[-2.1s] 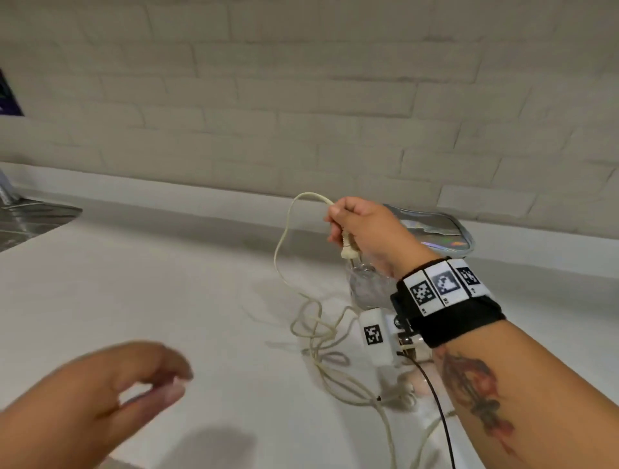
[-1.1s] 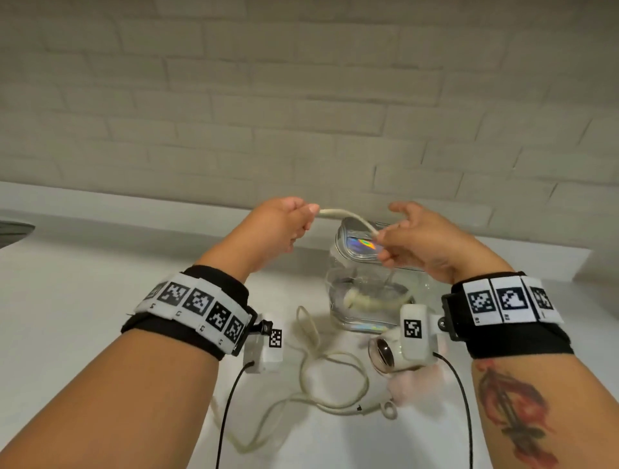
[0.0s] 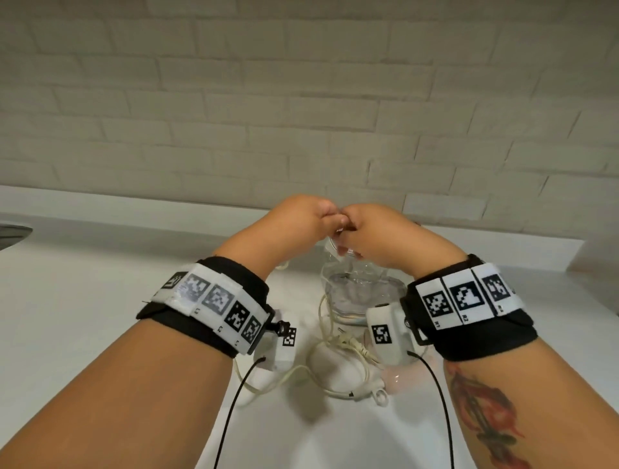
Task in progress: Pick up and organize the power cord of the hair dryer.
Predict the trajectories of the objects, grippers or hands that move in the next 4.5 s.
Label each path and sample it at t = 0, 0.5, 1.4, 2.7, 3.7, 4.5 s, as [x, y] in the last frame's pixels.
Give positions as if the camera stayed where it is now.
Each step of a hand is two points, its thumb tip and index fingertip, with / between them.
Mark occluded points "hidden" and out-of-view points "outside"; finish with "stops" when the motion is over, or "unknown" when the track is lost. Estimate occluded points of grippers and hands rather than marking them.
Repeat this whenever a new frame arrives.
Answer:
cream power cord with plug: [331, 343] [332, 347] [326, 342] [327, 314] [345, 229] [351, 216]
left hand: [345, 217]/[337, 230] [327, 213]/[320, 232] [319, 220]/[311, 239] [330, 230]/[321, 251] [319, 239]/[312, 257] [296, 223]/[287, 245]
right hand: [334, 235]/[333, 241] [398, 190]/[387, 202] [447, 196]/[437, 200] [383, 235]/[372, 208] [396, 230]/[380, 216] [438, 212]/[418, 204]

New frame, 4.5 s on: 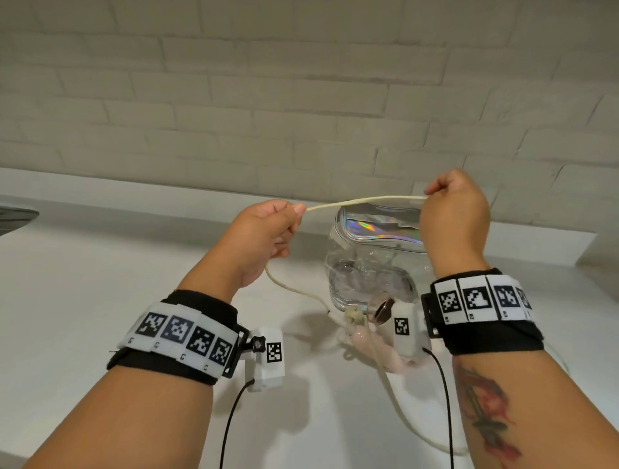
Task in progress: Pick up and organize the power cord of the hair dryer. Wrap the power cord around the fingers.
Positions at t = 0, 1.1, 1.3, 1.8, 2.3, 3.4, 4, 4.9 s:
pink and white hair dryer: [385, 334] [335, 362] [314, 346] [300, 321] [296, 316] [299, 318] [297, 327] [279, 309]
cream power cord with plug: [358, 201] [373, 197] [351, 205] [304, 255] [317, 231] [301, 259] [321, 215] [297, 244]
left hand: [301, 208]/[292, 229] [325, 234]/[318, 261] [310, 213]/[318, 240] [299, 214]/[294, 182] [303, 201]/[299, 182] [282, 201]/[273, 186] [340, 224]/[357, 254] [270, 185]/[272, 180]
right hand: [447, 199]/[427, 191] [431, 158]/[414, 178] [398, 195]/[385, 213] [322, 266]/[334, 284] [326, 240]/[328, 252] [312, 269]/[330, 281] [320, 205]/[333, 201] [339, 255]/[340, 261]

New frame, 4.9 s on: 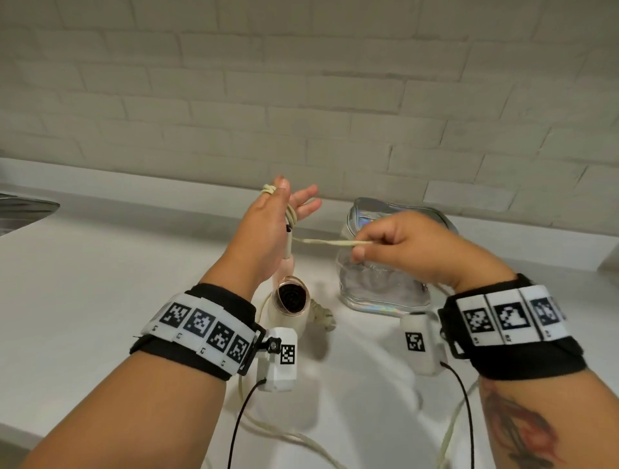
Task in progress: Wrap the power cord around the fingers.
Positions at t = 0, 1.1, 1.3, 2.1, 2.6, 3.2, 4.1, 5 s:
pink and white hair dryer: [290, 305] [305, 310] [292, 295] [311, 325] [310, 323] [313, 323] [297, 311] [295, 314]
cream power cord with plug: [309, 241] [307, 222] [305, 215] [320, 210] [344, 229] [341, 202] [349, 216] [335, 203]
left hand: [284, 181]/[285, 176] [310, 177]/[330, 176] [305, 170]/[309, 163] [341, 215]/[340, 258] [333, 201]/[343, 247] [331, 197]/[350, 232] [331, 197]/[349, 225] [318, 192]/[335, 231]
right hand: [352, 252]/[352, 259] [326, 253]/[316, 255] [331, 253]/[335, 262] [329, 196]/[339, 209] [321, 291]/[311, 287] [315, 276]/[317, 284] [332, 345]/[332, 351] [340, 241]/[339, 272]

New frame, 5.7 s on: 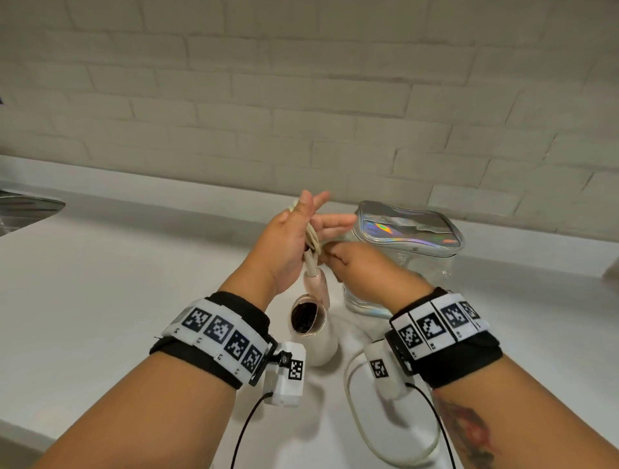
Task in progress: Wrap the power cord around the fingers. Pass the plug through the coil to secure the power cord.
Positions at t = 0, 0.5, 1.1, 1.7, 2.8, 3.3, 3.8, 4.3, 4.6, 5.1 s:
cream power cord with plug: [310, 234] [316, 235] [313, 219] [295, 208] [313, 214] [328, 230] [339, 231] [337, 242] [335, 239] [338, 235]
left hand: [305, 190]/[328, 195] [315, 183]/[350, 218] [340, 211]/[360, 212] [316, 202]/[337, 197] [330, 210]/[343, 208] [349, 265]/[337, 263] [362, 238]/[343, 224] [343, 210]/[336, 225] [325, 198]/[330, 227] [332, 197]/[320, 233]
right hand: [323, 257]/[322, 268] [328, 236]/[328, 237] [334, 247]/[325, 251] [339, 252]/[343, 261] [345, 251]/[328, 253] [344, 236]/[308, 214] [350, 222]/[342, 225] [343, 219]/[337, 229] [359, 230]/[367, 244] [355, 209]/[338, 218]

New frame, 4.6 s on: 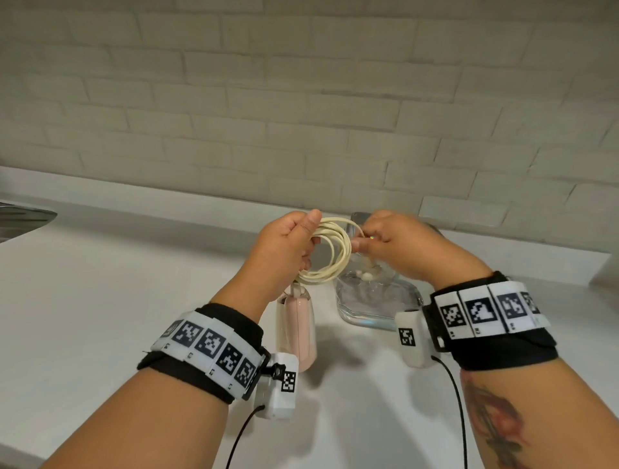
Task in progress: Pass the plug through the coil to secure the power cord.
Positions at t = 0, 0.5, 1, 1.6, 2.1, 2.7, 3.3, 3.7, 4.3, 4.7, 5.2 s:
pink and white hair dryer: [297, 327] [299, 324] [300, 319] [307, 311] [303, 319] [301, 318] [306, 323] [310, 319] [306, 316] [306, 332] [305, 326]
cream power cord with plug: [327, 250] [330, 247] [328, 241] [320, 234] [336, 250] [334, 254] [332, 242] [328, 243] [323, 246] [323, 250] [306, 242]
left hand: [317, 211]/[322, 239] [324, 210]/[313, 244] [324, 204]/[314, 232] [315, 193]/[306, 217] [335, 212]/[330, 232] [333, 218]/[328, 232] [328, 210]/[315, 224] [324, 205]/[313, 220] [316, 205]/[306, 220] [332, 245]/[327, 247] [319, 249]/[316, 246]
right hand: [351, 241]/[359, 256] [347, 221]/[330, 230] [355, 224]/[325, 224] [322, 243]/[313, 229] [387, 179]/[372, 179] [347, 259]/[338, 253] [321, 255]/[333, 215] [326, 239]/[322, 229] [336, 285]/[319, 269] [328, 284]/[318, 274] [315, 286]/[315, 268]

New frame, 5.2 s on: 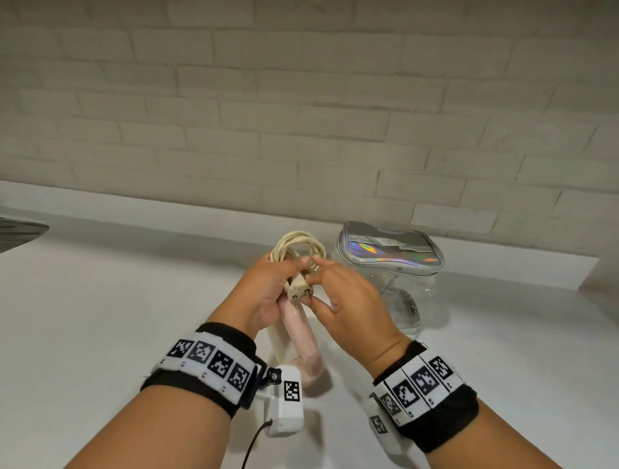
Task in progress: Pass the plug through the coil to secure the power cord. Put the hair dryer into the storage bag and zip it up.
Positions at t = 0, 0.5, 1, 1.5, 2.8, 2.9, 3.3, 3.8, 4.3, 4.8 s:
pink and white hair dryer: [298, 338] [304, 307] [328, 233] [342, 281] [340, 295] [340, 295] [340, 295] [340, 295] [340, 295] hidden
cream power cord with plug: [299, 253] [305, 217] [257, 132] [370, 233] hidden hidden hidden hidden hidden hidden
clear storage bag with holographic lid: [389, 275] [377, 279] [354, 291] [358, 289] [342, 301] [344, 300] [341, 308] [333, 290] [325, 290] [331, 293]
left hand: [312, 259]/[308, 257] [306, 241]/[298, 229] [278, 159]/[264, 155] [364, 243]/[369, 240] [353, 252]/[344, 248] [355, 253]/[349, 251] [360, 250]/[358, 252] [326, 231]/[322, 235] [320, 231]/[314, 234] [363, 257]/[349, 254]
right hand: [308, 297]/[307, 279] [380, 264]/[383, 265] [359, 213]/[359, 216] [378, 193]/[372, 192] [386, 235]/[377, 232] [375, 249]/[366, 251] [373, 258]/[364, 252] [385, 257]/[384, 253] [374, 282]/[373, 283] [346, 293]/[361, 286]

